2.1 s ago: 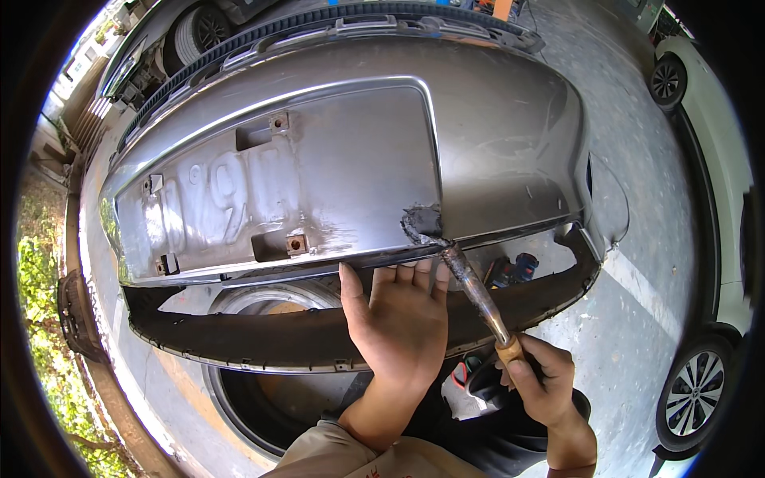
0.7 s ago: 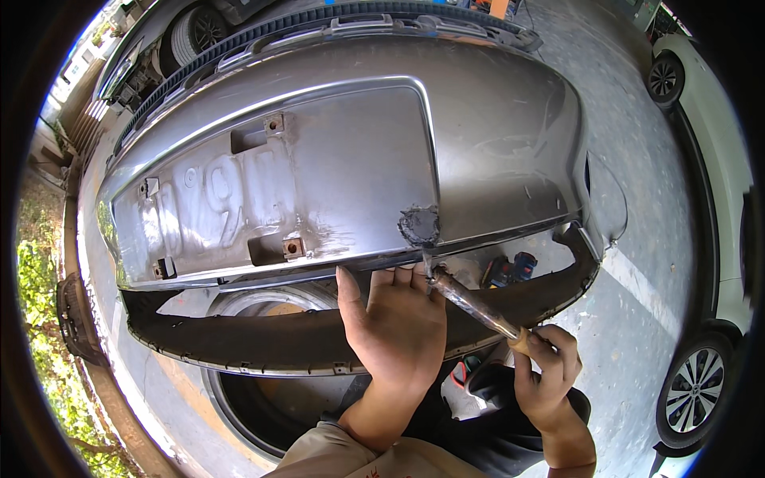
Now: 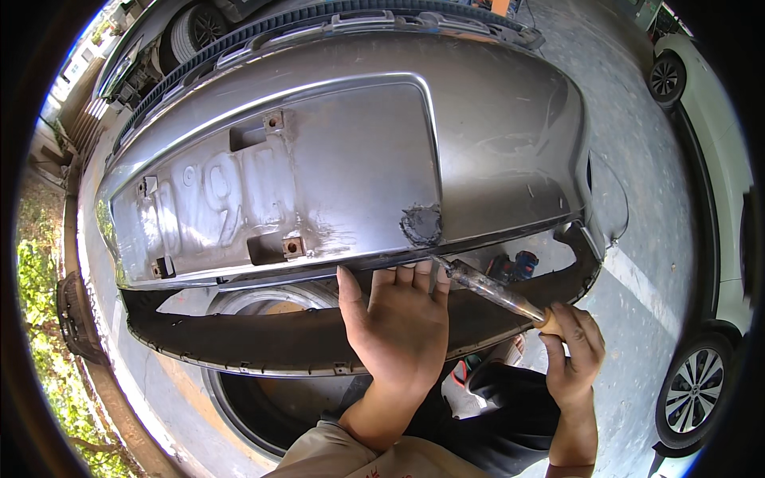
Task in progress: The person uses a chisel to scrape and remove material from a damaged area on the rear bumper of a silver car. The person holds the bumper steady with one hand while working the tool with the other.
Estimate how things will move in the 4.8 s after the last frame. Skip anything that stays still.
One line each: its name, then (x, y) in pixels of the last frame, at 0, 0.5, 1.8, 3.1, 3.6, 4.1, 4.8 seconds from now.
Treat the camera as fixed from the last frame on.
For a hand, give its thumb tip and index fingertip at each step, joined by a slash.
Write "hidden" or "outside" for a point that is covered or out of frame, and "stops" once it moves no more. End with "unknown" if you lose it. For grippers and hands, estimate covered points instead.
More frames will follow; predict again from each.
right hand: (541, 333)/(556, 303) (540, 330)/(558, 307) (541, 330)/(550, 330) (529, 347)/(545, 314) (525, 344)/(543, 314) stops

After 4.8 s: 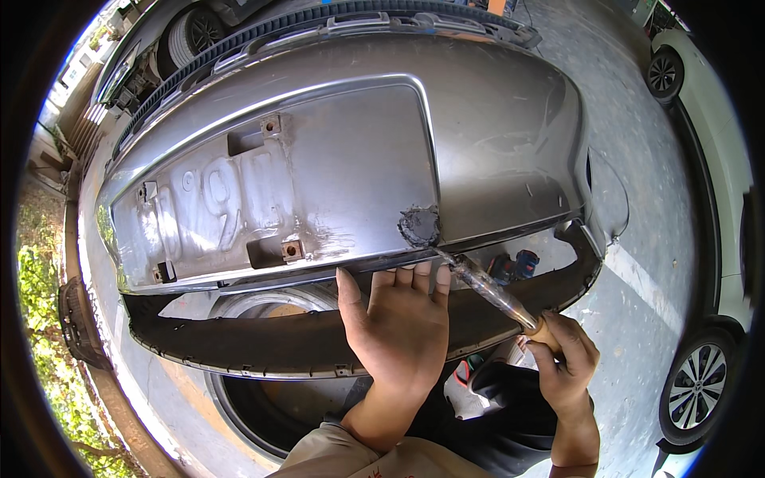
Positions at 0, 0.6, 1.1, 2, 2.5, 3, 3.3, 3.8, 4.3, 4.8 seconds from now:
metal chisel-tipped tool with wooden handle: (506, 302) (507, 293) (505, 296) (501, 290) (503, 289) (514, 271) (499, 294) (504, 292) (488, 300) (490, 299)
right hand: (527, 340)/(545, 312) (531, 336)/(546, 308) (531, 337)/(547, 308) (537, 328)/(547, 297) (538, 327)/(550, 296) (543, 320)/(558, 292) (531, 331)/(550, 302) (529, 332)/(553, 312) (533, 323)/(546, 322) (540, 324)/(550, 322)

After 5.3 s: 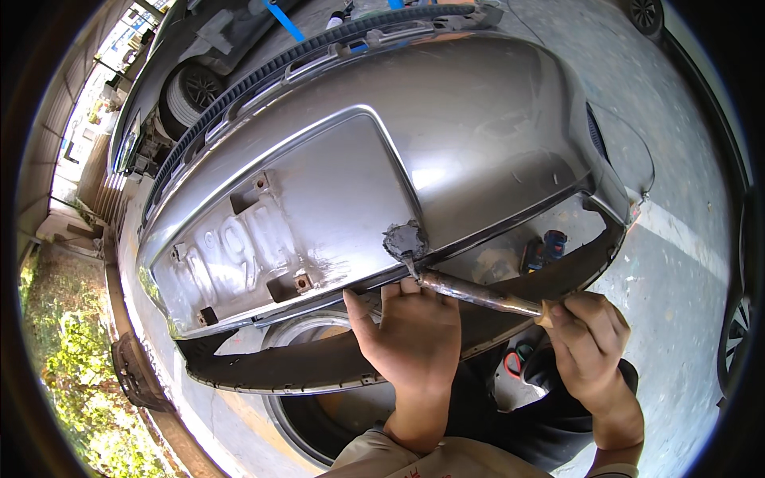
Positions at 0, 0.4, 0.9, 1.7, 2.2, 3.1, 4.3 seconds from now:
right hand: (555, 322)/(558, 309) (558, 308)/(565, 303) (555, 313)/(564, 308) (551, 312)/(563, 305) (551, 315)/(564, 308) (537, 322)/(560, 308) (543, 345)/(547, 317)

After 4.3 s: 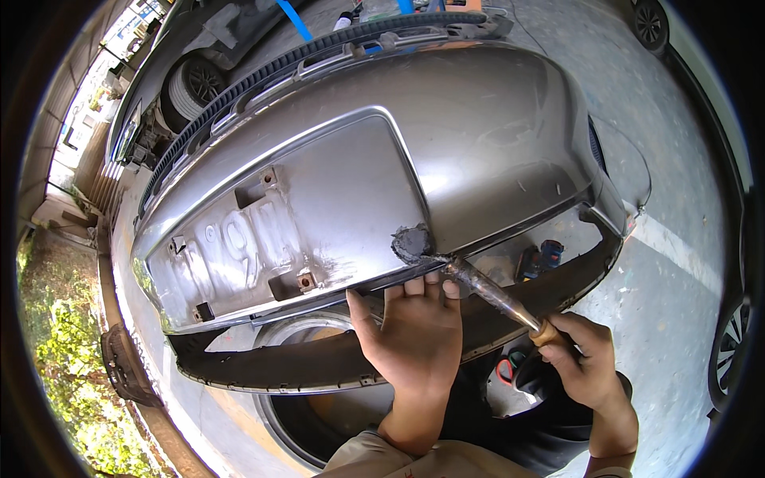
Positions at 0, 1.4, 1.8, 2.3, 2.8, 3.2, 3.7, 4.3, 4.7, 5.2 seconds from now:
metal chisel-tipped tool with wooden handle: (506, 304) (525, 288) (512, 299) (515, 294) (515, 292) (512, 295) (504, 283) (529, 269) (527, 274) (523, 261)
left hand: (345, 296)/(395, 260) (345, 297)/(393, 263) (346, 295)/(392, 260) (347, 295)/(394, 265) (349, 295)/(394, 262) (347, 297)/(393, 263) (347, 281)/(397, 242) (348, 284)/(398, 247) (347, 289)/(399, 261) (348, 293)/(402, 256)
right hand: (540, 351)/(545, 323) (553, 343)/(561, 312) (545, 346)/(555, 315) (547, 341)/(558, 308) (548, 341)/(555, 311) (546, 344)/(553, 314) (530, 332)/(529, 309) (553, 326)/(559, 303) (570, 298)/(579, 290) (557, 306)/(567, 273)

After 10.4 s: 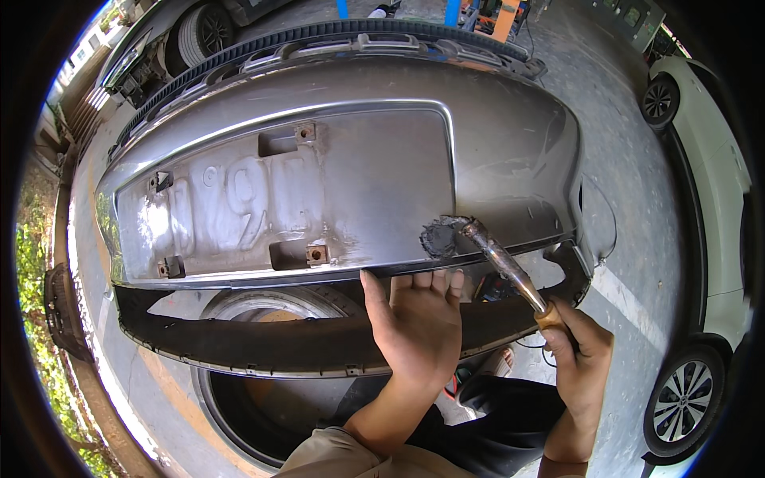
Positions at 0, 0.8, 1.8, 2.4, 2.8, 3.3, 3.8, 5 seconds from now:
metal chisel-tipped tool with wooden handle: (521, 282) (511, 283) (524, 280) (507, 286) (504, 290) (505, 293) (505, 294) (512, 289)

